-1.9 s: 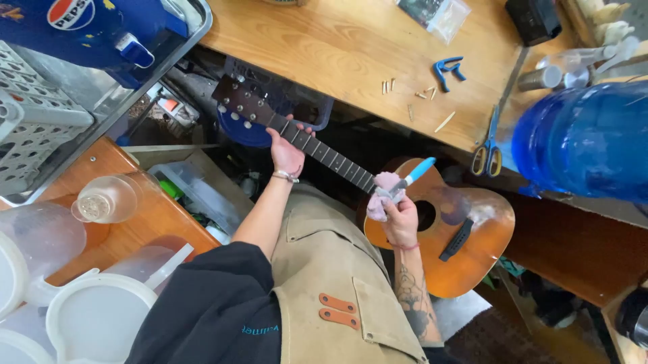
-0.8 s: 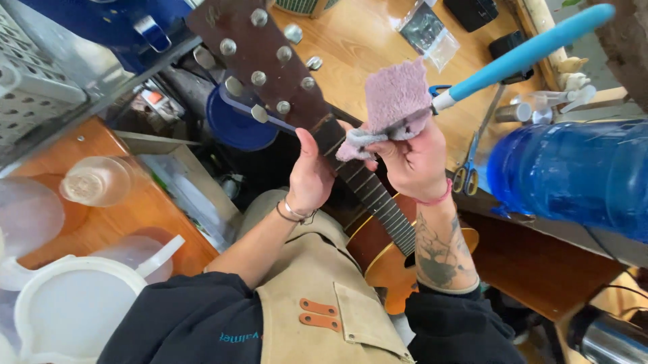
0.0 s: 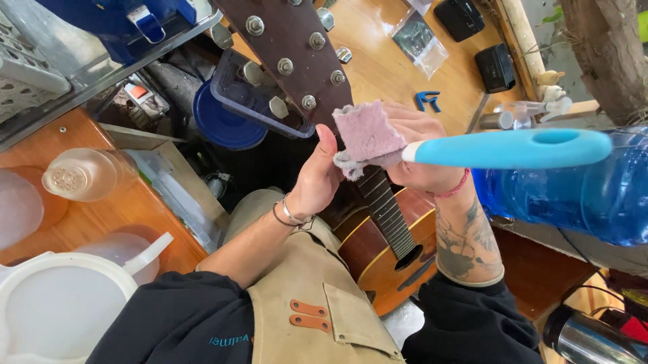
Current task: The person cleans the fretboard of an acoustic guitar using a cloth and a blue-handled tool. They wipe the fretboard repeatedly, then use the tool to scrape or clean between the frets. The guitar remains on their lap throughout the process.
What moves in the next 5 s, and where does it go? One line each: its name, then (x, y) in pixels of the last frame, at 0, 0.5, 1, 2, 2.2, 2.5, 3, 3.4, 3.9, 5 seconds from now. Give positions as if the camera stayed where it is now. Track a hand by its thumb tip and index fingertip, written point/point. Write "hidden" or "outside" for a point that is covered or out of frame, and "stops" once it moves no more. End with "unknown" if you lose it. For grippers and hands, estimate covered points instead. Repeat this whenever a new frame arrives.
acoustic guitar: (385, 212) (383, 210) (384, 215) (385, 217) (386, 221) (383, 220) (391, 225) (397, 222) (406, 233) (423, 233)
blue-handled knife wrapped in a pink cloth: (410, 152) (465, 129) (405, 189) (404, 190) (405, 184) (467, 128) (404, 188) (417, 171) (387, 198) (345, 184)
left hand: (321, 125)/(384, 128) (316, 124)/(376, 104) (322, 127)/(378, 108) (326, 129)/(383, 113) (329, 131)/(374, 116) stops
right hand: (369, 164)/(363, 138) (416, 138)/(413, 140) (368, 182)/(371, 173) (378, 201)/(360, 168) (383, 196)/(367, 169) (424, 131)/(420, 136) (380, 190)/(366, 173) (397, 169)/(387, 166) (383, 200)/(374, 193) (370, 179)/(363, 192)

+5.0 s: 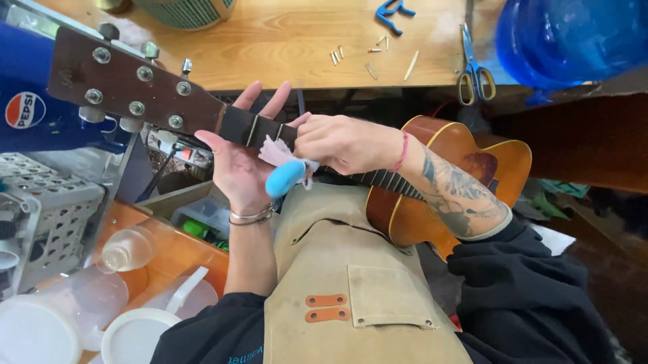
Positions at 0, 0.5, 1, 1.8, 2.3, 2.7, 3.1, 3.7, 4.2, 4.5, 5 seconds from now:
blue-handled knife wrapped in a pink cloth: (285, 168) (320, 132) (319, 88) (316, 153) (309, 166) (378, 70) (327, 169) (349, 149) (332, 160) (408, 77) (431, 119)
left hand: (202, 134)/(261, 88) (202, 132)/(260, 88) (201, 133)/(258, 89) (201, 131)/(267, 103) (201, 130)/(269, 102) (201, 133)/(269, 105) (200, 129)/(267, 103) (199, 129)/(265, 103) (201, 130)/(266, 106) (201, 132)/(265, 105) (199, 150)/(263, 103)
right hand: (310, 149)/(309, 166) (330, 124)/(321, 133) (361, 85)/(342, 95) (330, 148)/(320, 164) (324, 148)/(325, 164) (375, 88)/(369, 98) (335, 154)/(340, 170) (354, 152)/(361, 150) (356, 145)/(343, 162) (395, 88)/(375, 93) (405, 141)/(410, 123)

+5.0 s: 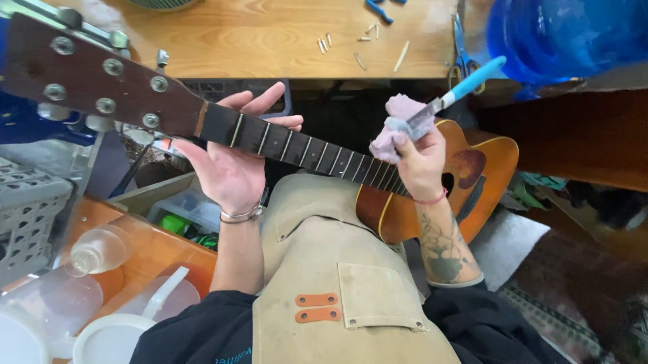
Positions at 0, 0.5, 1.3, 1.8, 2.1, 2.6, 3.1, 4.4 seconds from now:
acoustic guitar: (375, 174) (370, 203) (375, 209) (373, 179) (374, 211) (372, 177) (379, 199) (377, 198)
blue-handled knife wrapped in a pink cloth: (425, 113) (391, 160) (355, 178) (406, 94) (355, 180) (370, 112) (341, 191) (376, 171)
left hand: (177, 145)/(249, 94) (226, 146)/(255, 102) (234, 123)/(254, 99) (236, 126)/(251, 97) (238, 122)/(253, 93) (227, 115)/(244, 82) (228, 113)/(245, 80) (222, 111)/(239, 78)
right hand: (398, 136)/(403, 117) (374, 160)/(360, 174) (355, 175)/(359, 176) (381, 98)/(376, 128) (348, 173)/(360, 176) (393, 111)/(379, 119) (346, 163)/(348, 185) (372, 175)/(379, 169)

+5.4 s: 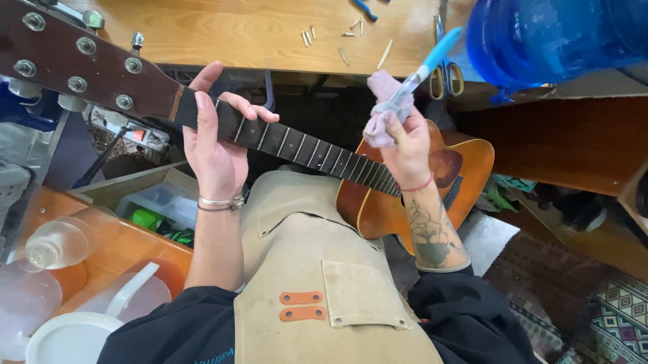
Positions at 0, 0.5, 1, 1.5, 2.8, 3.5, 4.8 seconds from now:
acoustic guitar: (357, 170) (357, 174) (360, 197) (352, 193) (375, 197) (382, 197) (389, 200)
blue-handled knife wrapped in a pink cloth: (403, 93) (415, 111) (349, 179) (346, 182) (342, 194) (345, 188) (353, 182)
right hand: (388, 115)/(382, 109) (371, 129)/(360, 126) (343, 180)/(342, 183) (334, 179)/(340, 178) (342, 171)/(338, 187) (342, 189)/(341, 185) (348, 180)/(352, 181)

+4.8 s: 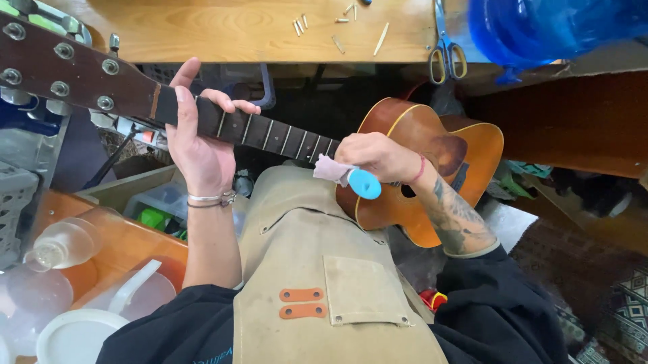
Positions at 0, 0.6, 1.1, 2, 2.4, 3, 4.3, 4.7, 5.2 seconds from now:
acoustic guitar: (380, 192) (356, 164) (366, 187) (361, 157) (366, 189) (357, 167) (359, 166) (354, 158) (361, 161)
blue-handled knife wrapped in a pink cloth: (344, 175) (394, 104) (345, 184) (334, 219) (342, 181) (413, 124) (374, 150) (357, 183) (441, 99)
right hand: (339, 173)/(344, 174) (394, 105)/(384, 113) (358, 160)/(345, 177) (346, 203)/(335, 205) (354, 159)/(344, 177) (382, 131)/(380, 145) (374, 144)/(366, 153) (361, 163)/(353, 178) (424, 104)/(425, 110)

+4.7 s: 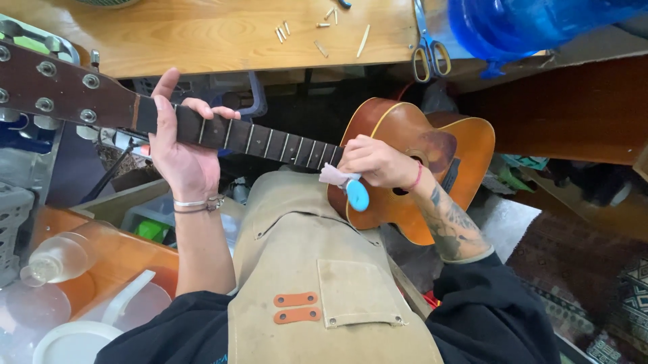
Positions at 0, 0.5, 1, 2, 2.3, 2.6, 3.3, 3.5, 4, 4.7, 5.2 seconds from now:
acoustic guitar: (338, 158) (346, 161) (335, 163) (323, 153) (333, 156) (334, 159) (347, 165) stops
blue-handled knife wrapped in a pink cloth: (345, 183) (423, 95) (422, 191) (376, 245) (395, 218) (382, 220) (376, 212) (375, 237) (377, 203) (396, 195) (401, 227)
left hand: (157, 100)/(177, 74) (158, 101)/(175, 72) (170, 126)/(178, 85) (175, 151)/(171, 100) (175, 160)/(172, 109) (174, 155)/(170, 109) (162, 140)/(171, 111) (162, 138)/(167, 110) (162, 139)/(169, 107) (167, 138)/(171, 108) (163, 137)/(167, 106)
right hand: (348, 162)/(341, 178) (408, 101)/(408, 107) (390, 166)/(391, 169) (363, 210)/(358, 207) (383, 186)/(379, 200) (376, 184)/(372, 180) (375, 180)/(374, 194) (364, 208)/(362, 215) (372, 175)/(371, 172) (380, 168)/(376, 177) (386, 208)/(389, 198)

